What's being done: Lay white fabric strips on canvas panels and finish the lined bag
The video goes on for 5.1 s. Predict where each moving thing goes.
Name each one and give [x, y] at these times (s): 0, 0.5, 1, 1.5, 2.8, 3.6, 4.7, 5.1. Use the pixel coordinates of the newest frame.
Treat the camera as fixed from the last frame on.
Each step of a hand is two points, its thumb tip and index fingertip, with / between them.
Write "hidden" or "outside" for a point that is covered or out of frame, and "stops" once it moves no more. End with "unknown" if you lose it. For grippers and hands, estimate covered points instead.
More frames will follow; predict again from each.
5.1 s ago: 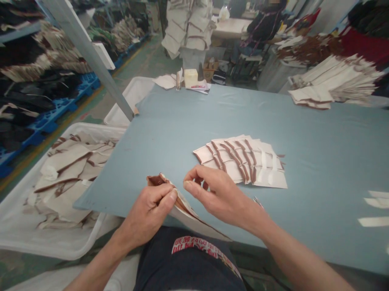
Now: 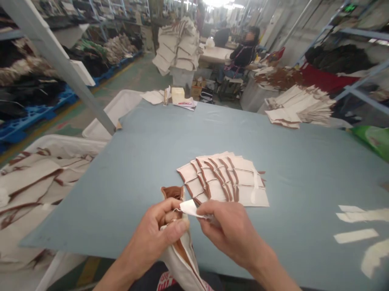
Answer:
cream canvas bag with brown lining: [181, 247] [151, 275] [156, 281] [160, 278] [157, 239] [153, 232] [145, 230] [145, 229]
white fabric strip: [193, 209] [166, 229] [161, 227] [170, 230] [171, 230] [166, 255] [160, 223] [158, 223]
left hand: [188, 219]/[190, 218] [162, 232]/[160, 242] [160, 230]/[156, 242] [159, 225]/[156, 239] [155, 220]/[152, 238] [152, 223]/[157, 234] [157, 219]/[161, 223] [153, 222]/[156, 232]
right hand: [204, 212]/[198, 220] [161, 247]/[165, 219] [165, 222]/[160, 229] [157, 242]/[170, 249] [178, 228]/[176, 231] [169, 220]/[172, 237] [164, 214]/[163, 228] [161, 217]/[162, 232]

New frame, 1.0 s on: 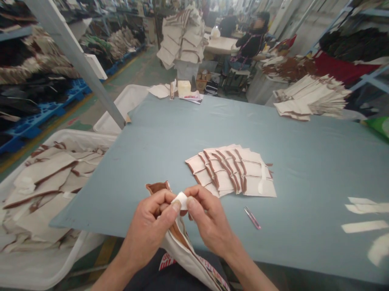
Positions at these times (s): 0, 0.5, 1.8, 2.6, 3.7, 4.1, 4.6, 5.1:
cream canvas bag with brown lining: [181, 242] [184, 242] [176, 213] [176, 204] [168, 203] [168, 202] [166, 206] [171, 219]
white fabric strip: [182, 201] [188, 205] [188, 207] [190, 221] [181, 198] [179, 198] [175, 207] [185, 236]
left hand: [182, 203]/[177, 215] [181, 200]/[176, 213] [175, 197]/[171, 214] [174, 197]/[179, 207] [177, 195]/[181, 200] [174, 197]/[177, 206] [168, 207]/[173, 215] [169, 216]/[170, 232]
right hand: [187, 195]/[181, 204] [179, 214]/[189, 222] [196, 204]/[193, 208] [191, 193]/[194, 208] [186, 189]/[184, 202] [182, 192]/[183, 205] [177, 200]/[181, 206] [171, 215]/[183, 217]

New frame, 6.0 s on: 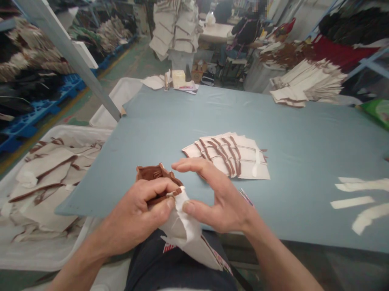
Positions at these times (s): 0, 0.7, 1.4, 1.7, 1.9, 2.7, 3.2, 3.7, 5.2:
cream canvas bag with brown lining: [179, 220] [177, 225] [178, 225] [174, 224] [165, 218] [176, 209] [169, 198] [174, 189] [169, 212]
white fabric strip: [182, 220] [179, 234] [174, 241] [171, 230] [171, 233] [182, 227] [181, 214] [179, 207] [172, 236]
left hand: [172, 196]/[177, 210] [165, 204]/[174, 205] [161, 213]/[174, 217] [157, 212]/[175, 204] [144, 214]/[172, 200] [171, 197]/[150, 210] [160, 186]/[161, 205] [177, 175]/[153, 194] [164, 207]/[147, 225]
right hand: [182, 201]/[177, 175] [177, 204]/[184, 208] [171, 217]/[178, 219] [167, 199]/[178, 209] [168, 202]/[179, 213] [181, 200]/[185, 213] [178, 187]/[184, 199] [173, 181]/[182, 192] [170, 199]/[177, 213]

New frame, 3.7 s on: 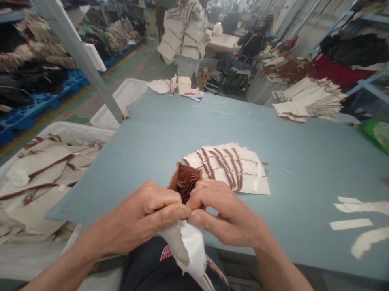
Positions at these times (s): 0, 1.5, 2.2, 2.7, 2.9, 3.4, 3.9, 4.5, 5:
cream canvas bag with brown lining: [185, 222] [179, 249] [176, 239] [172, 240] [194, 234] [195, 253] [192, 261] [195, 258] [189, 246]
white fabric strip: [192, 247] [182, 281] [142, 261] [105, 243] [117, 250] hidden hidden hidden [188, 184]
left hand: [190, 206]/[162, 225] [171, 239]/[154, 263] outside unknown
right hand: [187, 216]/[193, 224] [183, 240]/[186, 248] [210, 202]/[189, 209] [209, 205]/[206, 217] [213, 204]/[213, 215] [216, 213]/[222, 218] [197, 221]/[214, 220] [203, 210]/[212, 222] [201, 207]/[206, 225]

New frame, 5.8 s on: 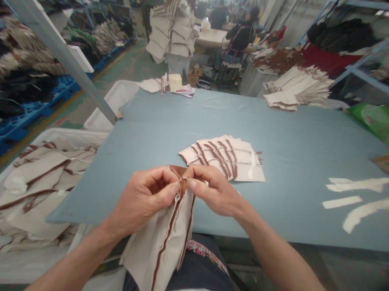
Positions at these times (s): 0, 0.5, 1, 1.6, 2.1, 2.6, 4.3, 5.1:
cream canvas bag with brown lining: [164, 230] [190, 212] [192, 217] [190, 233] [188, 239] [189, 238] [183, 231] [181, 225]
left hand: [180, 185]/[173, 196] [185, 187]/[189, 185] [192, 186]/[197, 194] [184, 187]/[185, 196] [189, 193]/[184, 202] [196, 192]/[183, 201] [170, 199]/[183, 196] [181, 194]/[171, 204]
right hand: [184, 185]/[189, 192] [191, 190]/[199, 193] [200, 190]/[205, 198] [196, 192]/[201, 199] [193, 198]/[204, 204] [197, 196]/[207, 203] [190, 202]/[189, 205] [185, 207]/[187, 204]

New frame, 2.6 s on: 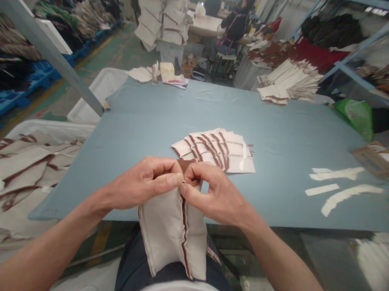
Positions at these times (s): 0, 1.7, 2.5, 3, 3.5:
cream canvas bag with brown lining: [174, 226] [169, 220] [167, 213] [159, 215] [161, 218]
left hand: [183, 180]/[170, 190] [157, 189]/[171, 186] [166, 183]/[158, 194] [152, 178]/[162, 187] [169, 175]/[153, 197]
right hand: [184, 185]/[194, 191] [176, 190]/[176, 193] [171, 195]/[173, 193] [171, 187]/[174, 191] [175, 182]/[176, 188]

